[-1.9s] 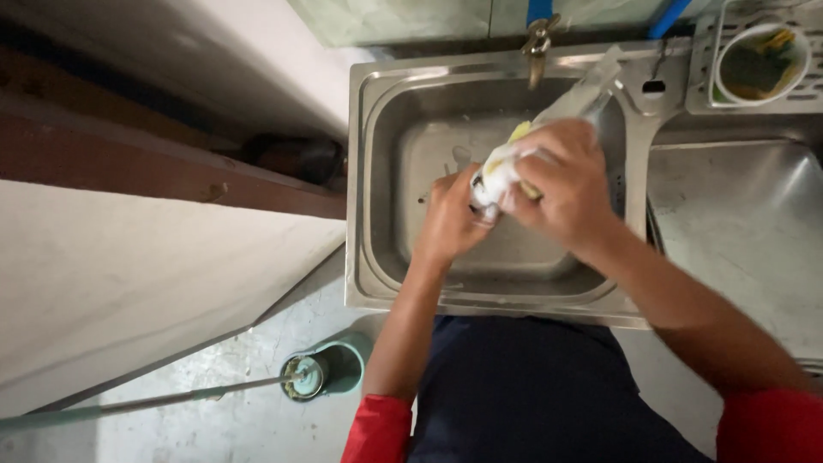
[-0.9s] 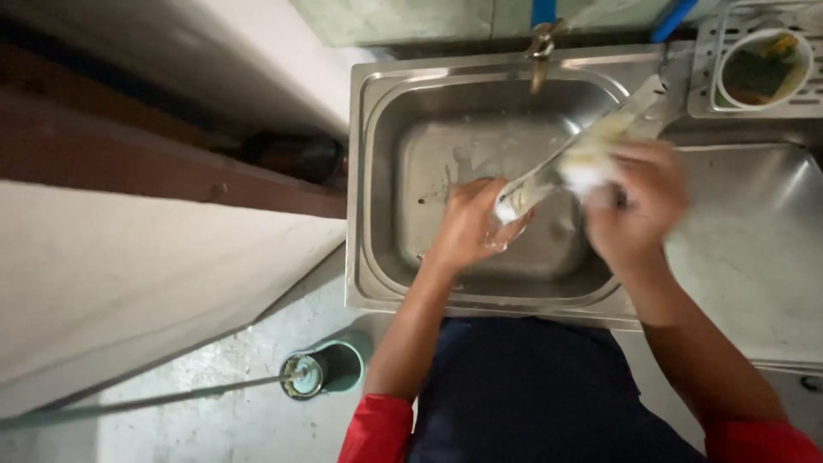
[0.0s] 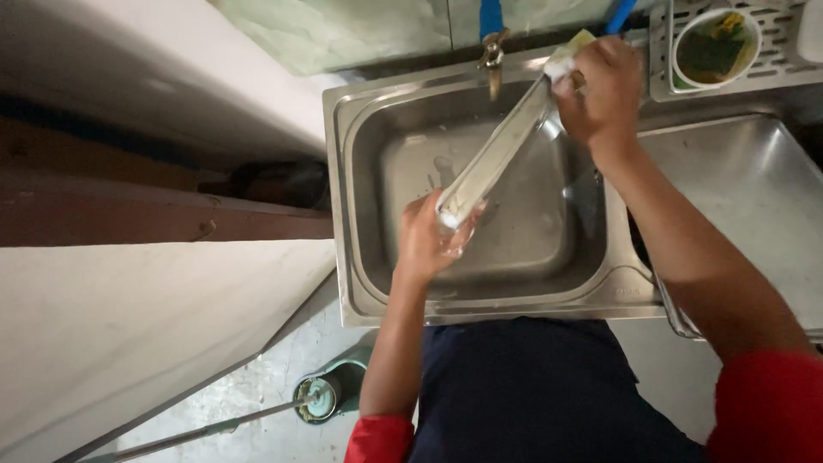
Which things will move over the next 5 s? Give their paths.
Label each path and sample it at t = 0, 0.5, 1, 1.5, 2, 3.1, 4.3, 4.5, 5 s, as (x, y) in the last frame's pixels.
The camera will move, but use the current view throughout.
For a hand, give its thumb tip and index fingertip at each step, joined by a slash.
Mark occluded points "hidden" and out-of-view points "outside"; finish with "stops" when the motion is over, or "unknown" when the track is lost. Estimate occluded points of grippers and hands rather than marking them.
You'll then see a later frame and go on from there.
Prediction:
shallow metal baking tray: (495, 161) (505, 161) (498, 159) (508, 166) (503, 169) (493, 165) (446, 204) (448, 208) (452, 221)
soapy yellow sponge: (570, 59) (585, 58) (570, 70) (565, 82) (551, 94) (547, 87) (520, 122) (518, 141) (515, 155)
left hand: (480, 212)/(457, 211) (484, 213)/(470, 202) (481, 207)/(477, 192) (501, 201)/(488, 190) (496, 199)/(481, 190) (499, 196)/(480, 184) (475, 210)/(445, 184) (479, 209)/(456, 192) (492, 209)/(474, 189)
right hand: (557, 81)/(579, 86) (586, 68)/(587, 81) (569, 82)/(586, 91) (578, 113)/(570, 109) (571, 121)/(557, 103) (562, 113)/(553, 105) (516, 139)/(521, 113) (504, 158)/(523, 136) (514, 160)/(524, 159)

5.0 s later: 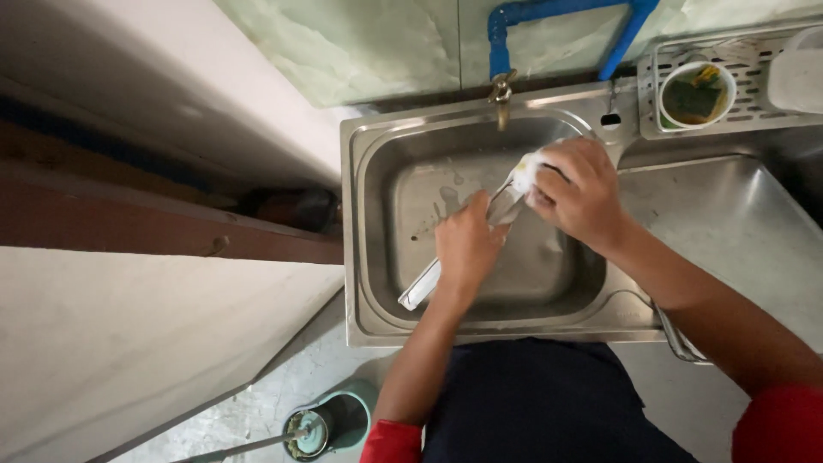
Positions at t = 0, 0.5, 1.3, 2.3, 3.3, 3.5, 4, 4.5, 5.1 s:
shallow metal baking tray: (465, 237) (484, 230) (504, 226) (512, 221) (518, 220) (516, 221) (516, 221) (517, 224) (520, 217)
soapy yellow sponge: (529, 174) (582, 122) (580, 164) (611, 135) (596, 163) (605, 153) (595, 168) (612, 158) (688, 155)
left hand: (504, 226)/(487, 206) (516, 214)/(502, 196) (542, 216)/(530, 198) (553, 215)/(539, 195) (555, 214)/(543, 192) stops
right hand: (528, 178)/(537, 178) (583, 125)/(593, 130) (577, 172)/(589, 163) (609, 139)/(621, 134) (589, 175)/(604, 165) (602, 161)/(613, 152) (579, 182)/(603, 163) (610, 165)/(622, 162) (671, 159)/(693, 159)

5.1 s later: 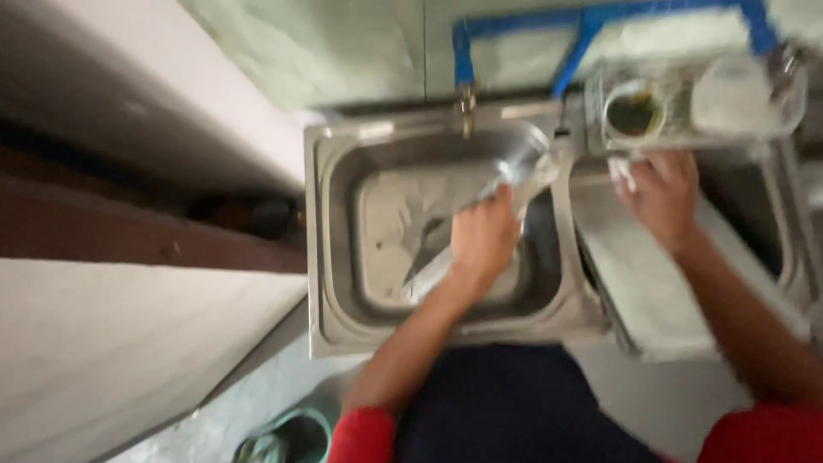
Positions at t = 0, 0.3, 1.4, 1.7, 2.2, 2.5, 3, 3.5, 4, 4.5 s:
shallow metal baking tray: (478, 229) (477, 233) (465, 236) (448, 245) (423, 251) (428, 245) (430, 242) (431, 242) (428, 241) (421, 236)
soapy yellow sponge: (622, 171) (561, 178) (553, 141) (552, 178) (474, 194) (484, 199) (482, 203) (477, 202) (459, 212) (454, 200)
left hand: (509, 223)/(502, 202) (506, 223)/(502, 207) (491, 227)/(480, 210) (481, 241)/(463, 219) (425, 269)/(408, 249) (423, 269)/(401, 265) (419, 267)/(397, 271) (415, 270)/(394, 274) (420, 266)/(398, 268) (408, 263)/(383, 268)
right hand: (608, 174)/(627, 174) (555, 192)/(563, 185) (550, 141)/(561, 148) (564, 178)/(557, 172) (474, 199)/(474, 186) (484, 198)/(491, 188) (483, 195)/(483, 182) (477, 203)/(483, 207) (460, 230)/(463, 229) (463, 220)/(465, 222)

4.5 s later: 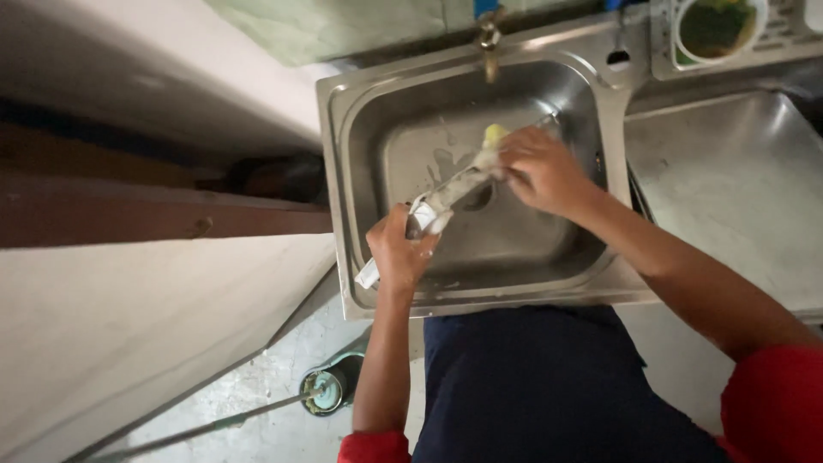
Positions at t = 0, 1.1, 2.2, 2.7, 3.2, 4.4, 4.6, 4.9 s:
shallow metal baking tray: (455, 192) (441, 199) stops
soapy yellow sponge: (492, 148) (497, 169) (493, 159) (500, 167) (499, 170) (492, 165) stops
right hand: (503, 171)/(505, 174) (514, 169)/(511, 164) (500, 161)/(500, 157) (514, 179)/(506, 172) (504, 173)/(509, 177) (499, 169)/(500, 173) (512, 166)/(500, 159) (501, 166)/(494, 163)

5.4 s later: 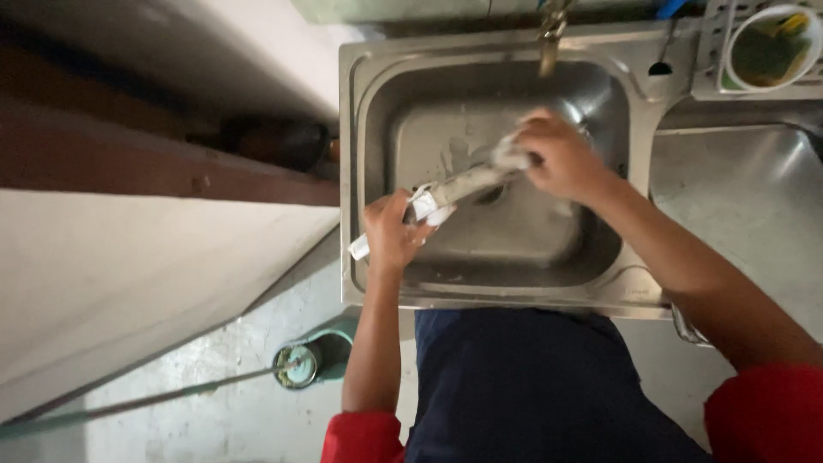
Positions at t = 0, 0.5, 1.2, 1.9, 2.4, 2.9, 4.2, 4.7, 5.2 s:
soapy yellow sponge: (512, 152) (522, 150) (496, 160) (515, 155) (505, 159) (499, 158) (514, 143) (477, 153) (452, 165)
left hand: (442, 211)/(414, 210) (441, 208)/(411, 210) (442, 208)/(415, 209) (444, 212)/(413, 212) (442, 211)/(412, 212) (439, 212)/(406, 214) (427, 206)/(395, 209) (427, 203)/(401, 207) (436, 208)/(407, 203)
right hand: (525, 155)/(528, 157) (531, 160)/(523, 148) (507, 167)/(506, 163) (523, 162)/(514, 159) (511, 166)/(502, 162) (512, 170)/(495, 157) (520, 156)/(518, 143) (486, 160)/(477, 153) (450, 179)/(444, 161)

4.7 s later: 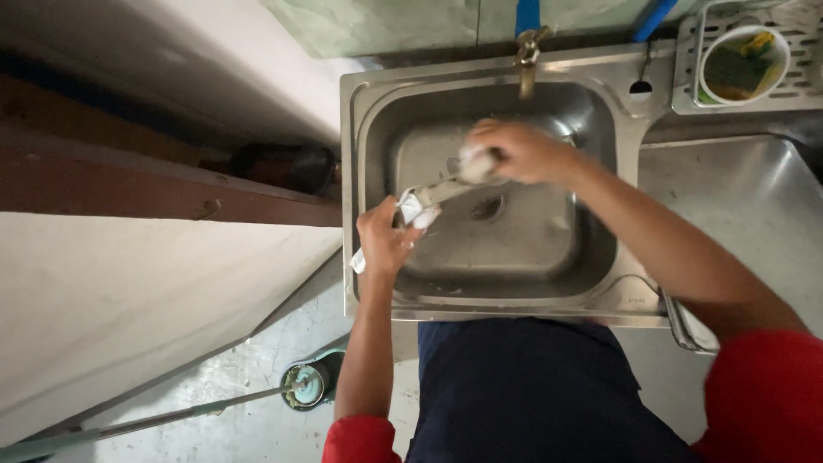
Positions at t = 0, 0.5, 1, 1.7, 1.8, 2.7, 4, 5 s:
shallow metal baking tray: (458, 188) (460, 189) (462, 188) (453, 192) (453, 191) (454, 181) (447, 181) (455, 149)
soapy yellow sponge: (476, 165) (452, 175) (456, 173) (493, 163) (485, 163) (497, 153) (479, 168) (518, 137)
left hand: (429, 211)/(404, 215) (438, 216)/(410, 212) (436, 215)/(410, 220) (436, 212)/(405, 218) (436, 213)/(408, 216) (431, 210)/(405, 210) (433, 204)/(405, 209) (444, 182)/(431, 164)
right hand: (485, 171)/(476, 164) (450, 188)/(444, 172) (463, 186)/(452, 173) (501, 183)/(485, 156) (491, 179)/(479, 163) (507, 171)/(494, 154) (495, 184)/(477, 177) (519, 142)/(518, 132)

